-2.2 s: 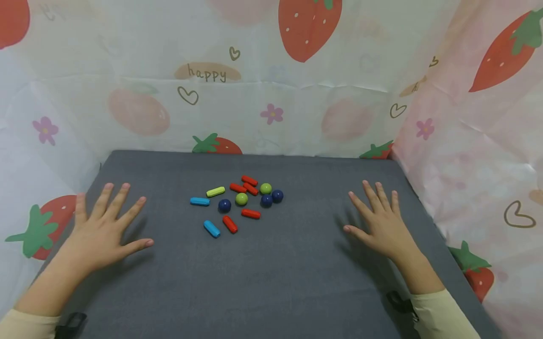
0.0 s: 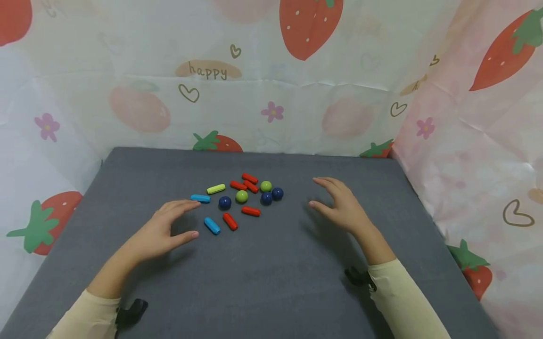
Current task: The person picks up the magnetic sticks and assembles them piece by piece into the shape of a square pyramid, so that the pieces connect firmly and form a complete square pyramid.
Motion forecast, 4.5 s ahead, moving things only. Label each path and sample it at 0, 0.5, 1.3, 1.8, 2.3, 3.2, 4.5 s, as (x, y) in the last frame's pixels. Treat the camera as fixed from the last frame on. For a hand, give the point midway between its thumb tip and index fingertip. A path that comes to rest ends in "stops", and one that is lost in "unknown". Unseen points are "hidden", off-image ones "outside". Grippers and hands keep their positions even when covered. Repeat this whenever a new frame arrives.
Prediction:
dark blue magnetic ball: (277, 193) (277, 193) (277, 193) (277, 193) (277, 194) (278, 193) (288, 205)
left hand: (202, 216) (210, 216) (212, 220) stops
right hand: (306, 190) (289, 187) unknown

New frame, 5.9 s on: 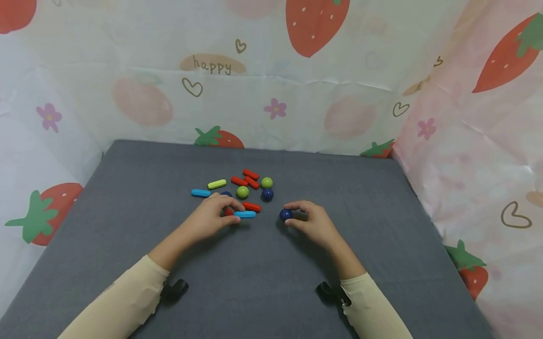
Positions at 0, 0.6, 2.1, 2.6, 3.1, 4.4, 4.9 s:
light blue magnetic stick: (244, 215) (257, 217) (267, 224) (267, 224) (267, 223) hidden (267, 223)
left hand: (241, 213) (254, 214) (253, 211) (233, 199) (229, 191) (229, 192) (233, 198)

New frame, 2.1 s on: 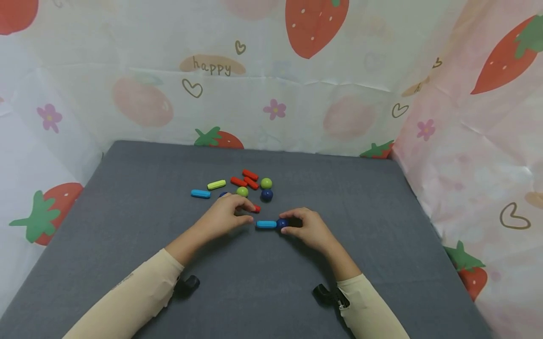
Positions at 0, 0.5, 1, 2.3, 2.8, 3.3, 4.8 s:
dark blue magnetic ball: (224, 195) (224, 195) (226, 198) (226, 195) (231, 200) (235, 214) (246, 229)
left hand: (253, 212) (232, 199) (228, 192) (229, 192) (233, 198) (237, 212) (247, 224)

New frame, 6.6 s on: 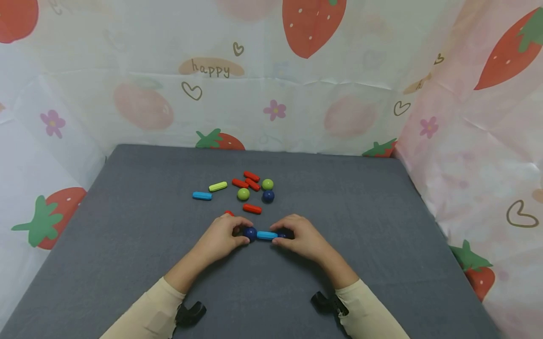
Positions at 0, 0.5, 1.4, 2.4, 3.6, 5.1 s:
light blue magnetic stick: (267, 235) (269, 237) (271, 232) (279, 229) (281, 225) (282, 238)
dark blue magnetic ball: (283, 234) hidden hidden hidden hidden (286, 255)
dark blue magnetic ball: (250, 234) (252, 235) (255, 229) (264, 223) (270, 216) (278, 223)
red magnetic stick: (229, 213) (229, 213) (231, 218) (233, 221) (255, 220) (263, 221)
left hand: (251, 229) (252, 229) (229, 212) (232, 215) (252, 220) (260, 217)
right hand: (268, 231) (267, 232) (269, 229) (277, 225) (280, 223) (281, 220)

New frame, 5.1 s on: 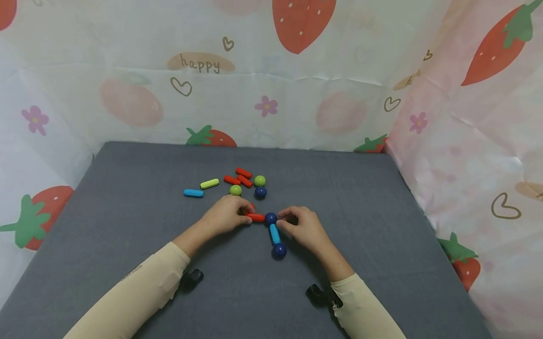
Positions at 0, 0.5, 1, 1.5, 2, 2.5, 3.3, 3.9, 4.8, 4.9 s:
dark blue magnetic ball: (271, 219) (273, 222) (274, 225) (275, 224) (275, 223) (277, 223) (278, 223) (282, 223) stops
red magnetic stick: (255, 218) (258, 219) (260, 220) (261, 220) (261, 219) (261, 218) (263, 218) (267, 218) stops
green magnetic ball: (235, 190) (235, 190) (235, 190) (235, 190) (235, 190) (236, 191) (235, 191) (241, 200) (252, 218) (252, 218)
left hand: (252, 214) (255, 216) (257, 215) (256, 215) (240, 195) (237, 186) (238, 188) (243, 199) (253, 215) (253, 215)

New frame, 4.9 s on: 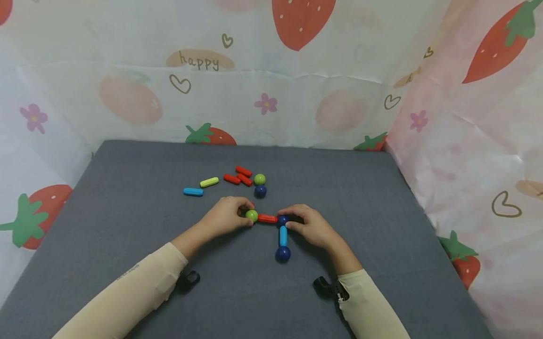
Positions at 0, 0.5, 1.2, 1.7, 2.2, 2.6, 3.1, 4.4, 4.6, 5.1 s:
dark blue magnetic ball: (283, 254) (281, 253) (283, 254) (283, 252) (279, 245) (274, 243) (271, 241) (267, 241) stops
dark blue magnetic ball: (283, 221) (283, 220) (288, 221) (296, 223) (301, 223) (301, 224) (300, 226) (298, 228) (296, 230) (295, 235)
red magnetic stick: (267, 219) (268, 219) (274, 219) (281, 217) (289, 214) (291, 214) (291, 214) (290, 215) (290, 217) (291, 220)
green magnetic ball: (251, 217) (252, 216) (258, 215) (267, 210) (277, 203) (282, 202) (283, 201) (285, 202) (286, 203) (288, 205)
red magnetic stick: (245, 204) (245, 204) (245, 204) (245, 204) (245, 203) (248, 204) (259, 205) (271, 205) stops
left hand: (252, 214) (253, 214) (242, 201) (243, 199) (244, 201) (247, 203) (258, 204) (268, 205) stops
right hand: (278, 215) (279, 214) (283, 216) (291, 218) (296, 217) (295, 220) (295, 221) (293, 223) (292, 225) (295, 207)

